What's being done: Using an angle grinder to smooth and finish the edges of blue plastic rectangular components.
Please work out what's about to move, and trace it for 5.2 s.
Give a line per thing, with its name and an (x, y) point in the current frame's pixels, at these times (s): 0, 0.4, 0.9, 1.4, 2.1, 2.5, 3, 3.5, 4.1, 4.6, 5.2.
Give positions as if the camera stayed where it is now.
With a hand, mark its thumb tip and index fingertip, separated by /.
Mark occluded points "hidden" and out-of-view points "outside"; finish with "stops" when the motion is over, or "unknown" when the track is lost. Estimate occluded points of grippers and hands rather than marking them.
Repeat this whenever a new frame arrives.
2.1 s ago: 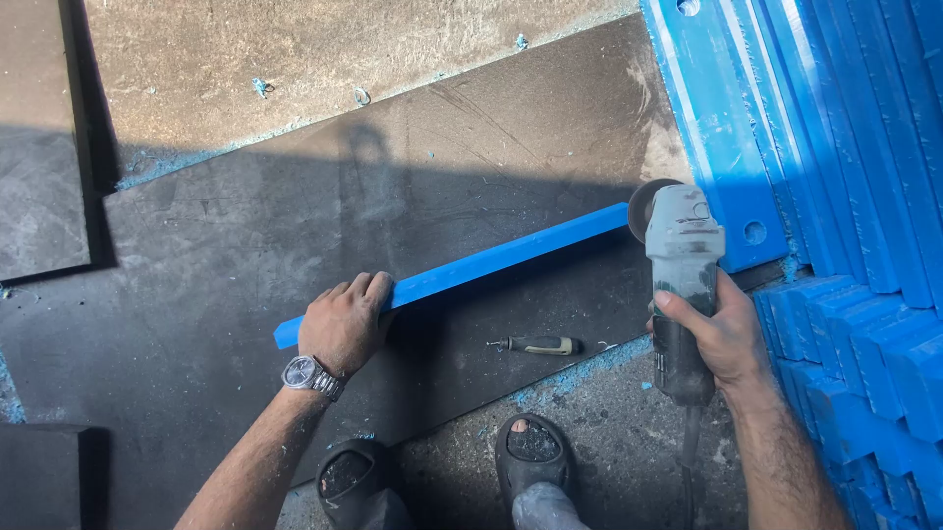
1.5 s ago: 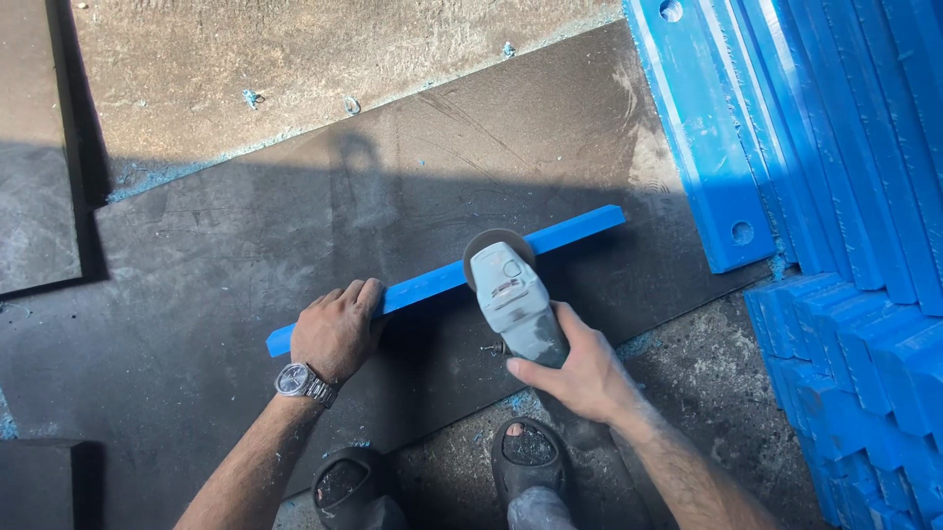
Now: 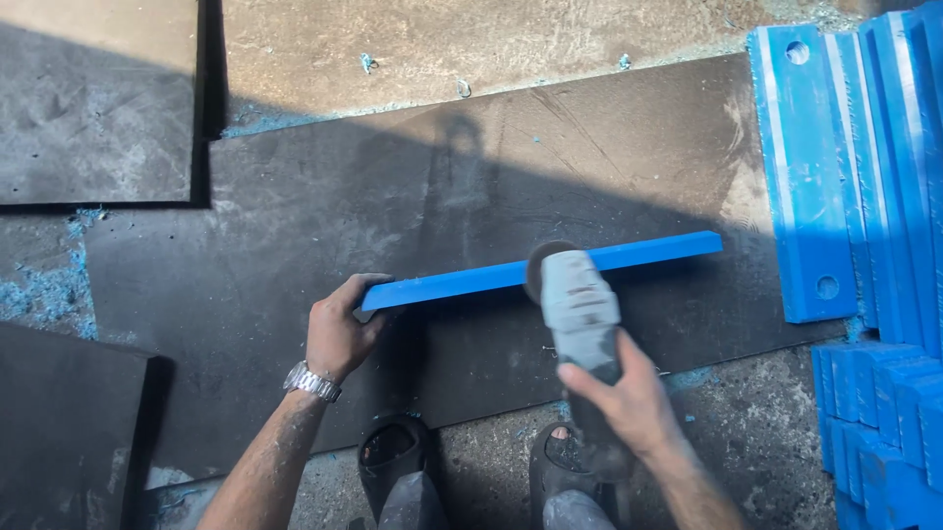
grey and green angle grinder: (585, 336) (587, 336) (543, 332) (546, 343) (534, 346) (635, 334) (485, 367) (692, 349) (572, 343) (785, 320) (729, 346)
blue plastic bar with two holes: (538, 271) (594, 256) (590, 254) (587, 257) (590, 253) (584, 260) (588, 263) (591, 271) (588, 256) (557, 275) (475, 199)
left hand: (388, 313)/(388, 279) (434, 310)/(439, 273) (434, 304)/(436, 272) (434, 302)/(435, 271) (431, 306)/(434, 271) (432, 310)/(430, 275) (427, 314)/(428, 277) (434, 323)/(447, 283) (450, 298)/(454, 276) (415, 328)/(421, 296) (344, 269)/(316, 237)
right hand: (564, 372)/(577, 335) (565, 373)/(584, 330) (519, 372)/(546, 328) (524, 385)/(545, 346) (521, 382)/(534, 353) (625, 365)/(636, 335) (474, 417)/(488, 363) (674, 379)/(677, 351) (564, 380)/(568, 341) (769, 331)/(761, 314) (715, 372)/(704, 344)

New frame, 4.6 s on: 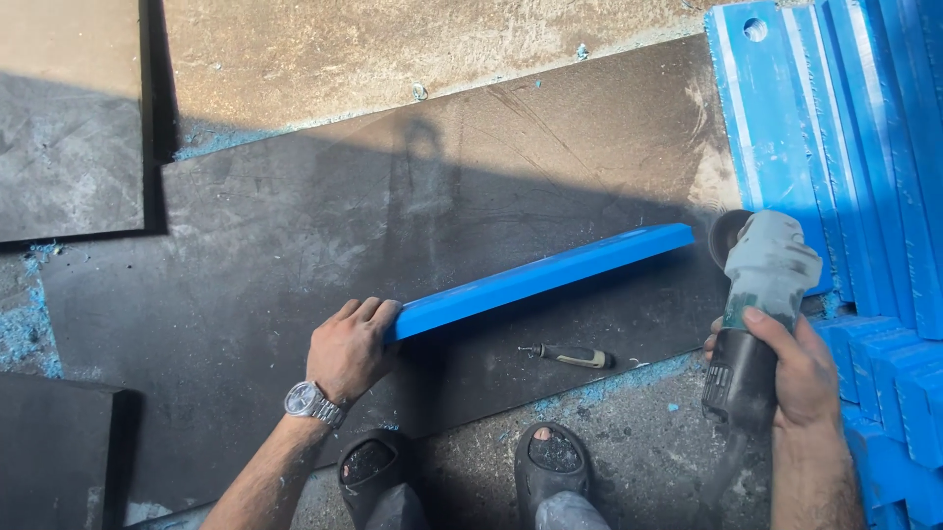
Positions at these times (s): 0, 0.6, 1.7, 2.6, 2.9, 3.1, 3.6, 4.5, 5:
grey and green angle grinder: (762, 305) (708, 337) (616, 340) (607, 323) (562, 341) (595, 326) (639, 313) (602, 364) (590, 380)
blue plastic bar with two holes: (533, 278) (437, 208) (381, 169) (381, 163) (385, 156) (397, 151) (400, 150) (411, 174) (415, 178)
left hand: (394, 345)/(397, 312) (307, 294)/(274, 264) (418, 293)/(414, 232) (421, 269)/(405, 211) (448, 263)/(420, 198) (434, 255)/(426, 187) (434, 253)/(425, 187) (486, 295)/(471, 232) (500, 303)/(485, 239)
right hand: (747, 317)/(739, 300) (696, 364)/(685, 336) (585, 429)/(599, 335) (564, 425)/(571, 320) (540, 437)/(551, 343) (556, 432)/(564, 329) (592, 411)/(600, 310) unknown

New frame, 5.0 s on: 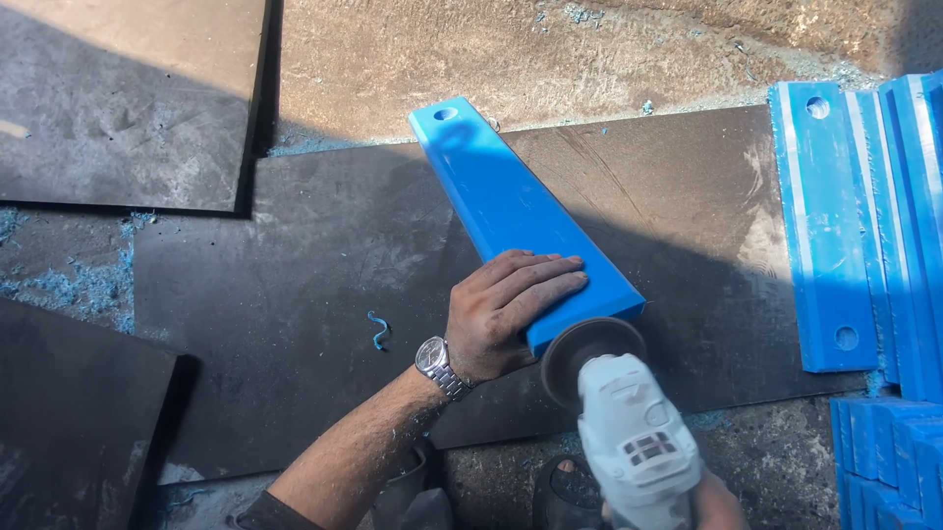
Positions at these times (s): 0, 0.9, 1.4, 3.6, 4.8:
grey and green angle grinder: (634, 439) (749, 420) (707, 410) (713, 409) (718, 449)
blue plastic bar with two holes: (511, 218) (484, 244) (472, 245) (482, 39) (482, 39)
left hand: (580, 336)/(581, 276) (505, 402)/(530, 361) (491, 408)/(524, 381) (508, 356)/(502, 340) (539, 368)/(528, 346)
right hand: outside/(654, 472) (743, 487)/(727, 420) (695, 464)/(706, 409) (691, 463)/(737, 415) (688, 480)/(746, 466)

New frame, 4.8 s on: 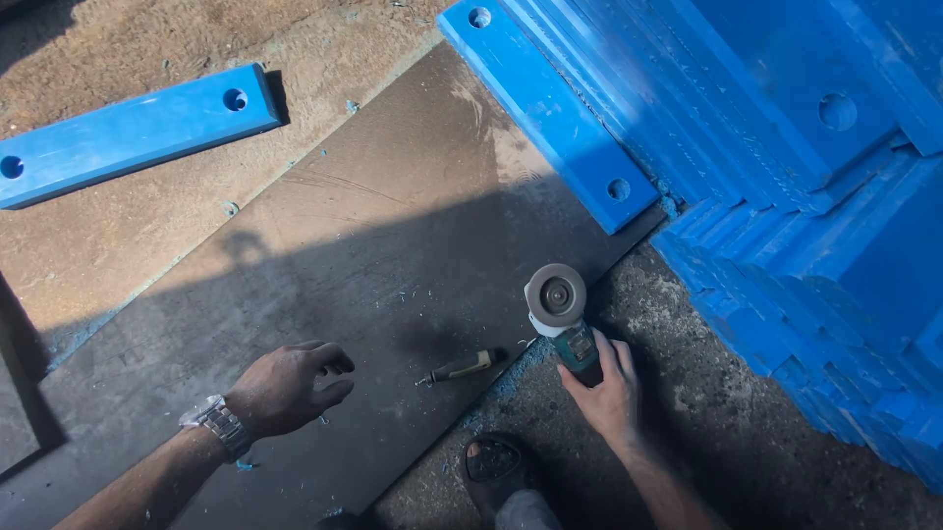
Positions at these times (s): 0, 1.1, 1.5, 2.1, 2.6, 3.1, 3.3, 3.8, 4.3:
grey and green angle grinder: (569, 333) (626, 397) stops
blue plastic bar with two holes: (548, 109) (544, 107) (539, 104) (346, 299) (334, 390) stops
small beige-handled deburring tool: (464, 367) (464, 367) (464, 367) (464, 367) (462, 365) (452, 338) (448, 328) (438, 300) (454, 329)
left hand: (348, 390)/(341, 372) (420, 377)/(419, 355) (372, 365)/(371, 356) (332, 406)/(322, 368) (349, 423)/(305, 358) (362, 424)/(319, 355) stops
right hand: (564, 374)/(598, 330) (582, 212)/(608, 167) (569, 201)/(620, 134) (463, 306)/(419, 236) (474, 380)/(466, 356) (434, 320)/(429, 305) (419, 315)/(414, 303) (432, 304)/(457, 293) (445, 336)/(476, 343)

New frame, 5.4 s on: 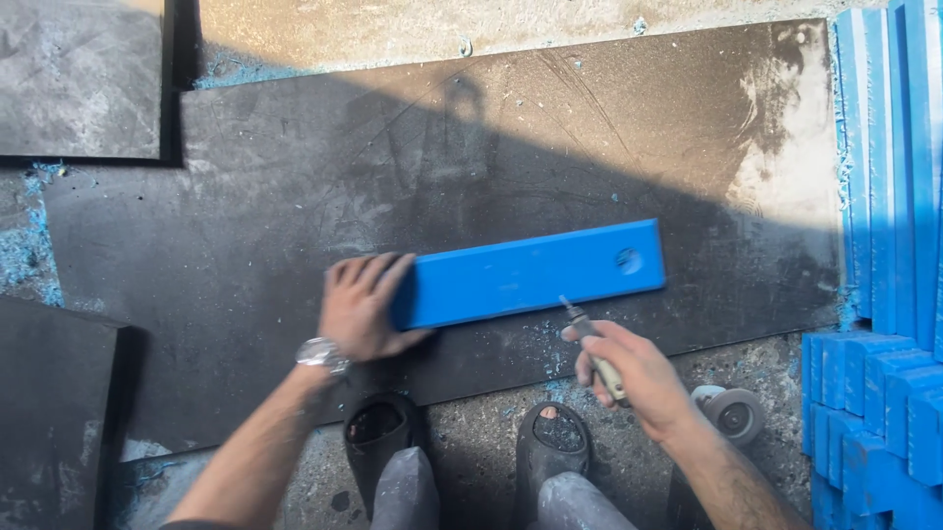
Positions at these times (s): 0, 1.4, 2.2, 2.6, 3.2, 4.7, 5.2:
grey and green angle grinder: (719, 430) (719, 430) (719, 430) (719, 430) (708, 447) (782, 282) (748, 280)
blue plastic bar with two holes: (508, 280) (585, 266) (586, 268) (562, 230) (573, 241) (536, 240) (534, 241)
small beige-handled deburring tool: (597, 353) hidden (553, 358) (558, 322) stops
left hand: (424, 337)/(409, 254) (468, 333)/(449, 250) (454, 339)/(436, 256) (401, 286)/(393, 275) (404, 295)/(404, 265) (435, 283)/(441, 244) (439, 278)/(442, 244)
right hand: (594, 338)/(569, 336) (485, 333)/(491, 317) (541, 370)/(540, 353) (549, 440)/(555, 404) (665, 475)/(719, 482) (757, 308)/(756, 284) (724, 309)/(730, 282)

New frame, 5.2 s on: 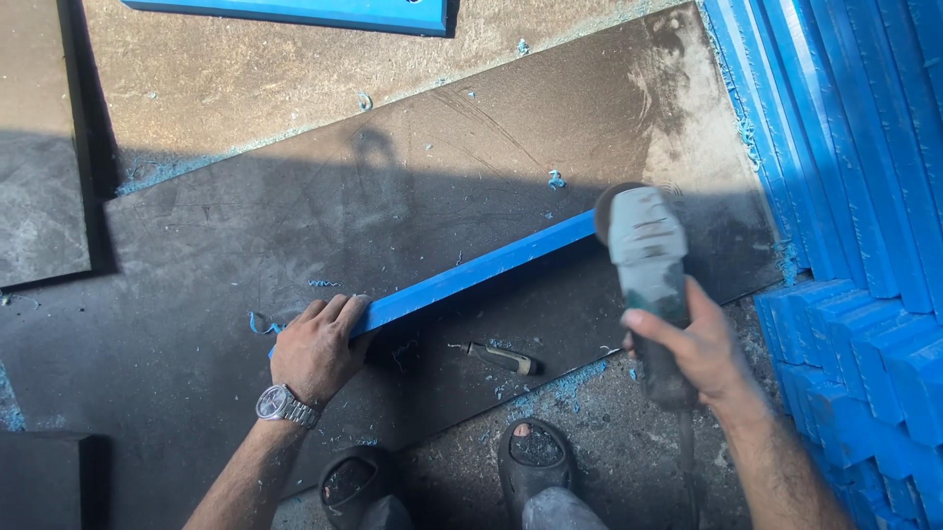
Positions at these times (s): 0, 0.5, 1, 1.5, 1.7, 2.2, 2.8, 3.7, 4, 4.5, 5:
grey and green angle grinder: (651, 283) (599, 295) (499, 331) (568, 316) (473, 338) (719, 293) (595, 320) (505, 348) (470, 354) (431, 381) (524, 364)
blue plastic bar with two holes: (454, 281) (455, 280) (449, 281) (453, 276) (453, 277) (443, 277) (541, 255) stops
left hand: (365, 339)/(361, 305) (362, 342)/(360, 303) (357, 345)/(357, 303) (359, 336)/(358, 301) (350, 339)/(352, 303) (304, 352)/(293, 320) (394, 330)/(399, 293) (395, 332)/(397, 293) (395, 330)/(396, 291) (406, 331)/(399, 296) (395, 332)/(398, 294)
right hand: (633, 317)/(641, 286) (581, 342)/(587, 304) (501, 383)/(513, 331) (551, 363)/(558, 325) (480, 398)/(484, 350) (703, 327)/(689, 303) (576, 368)/(581, 326) (493, 413)/(509, 350) (468, 416)/(485, 351) (440, 449)/(459, 365) (515, 431)/(518, 372)

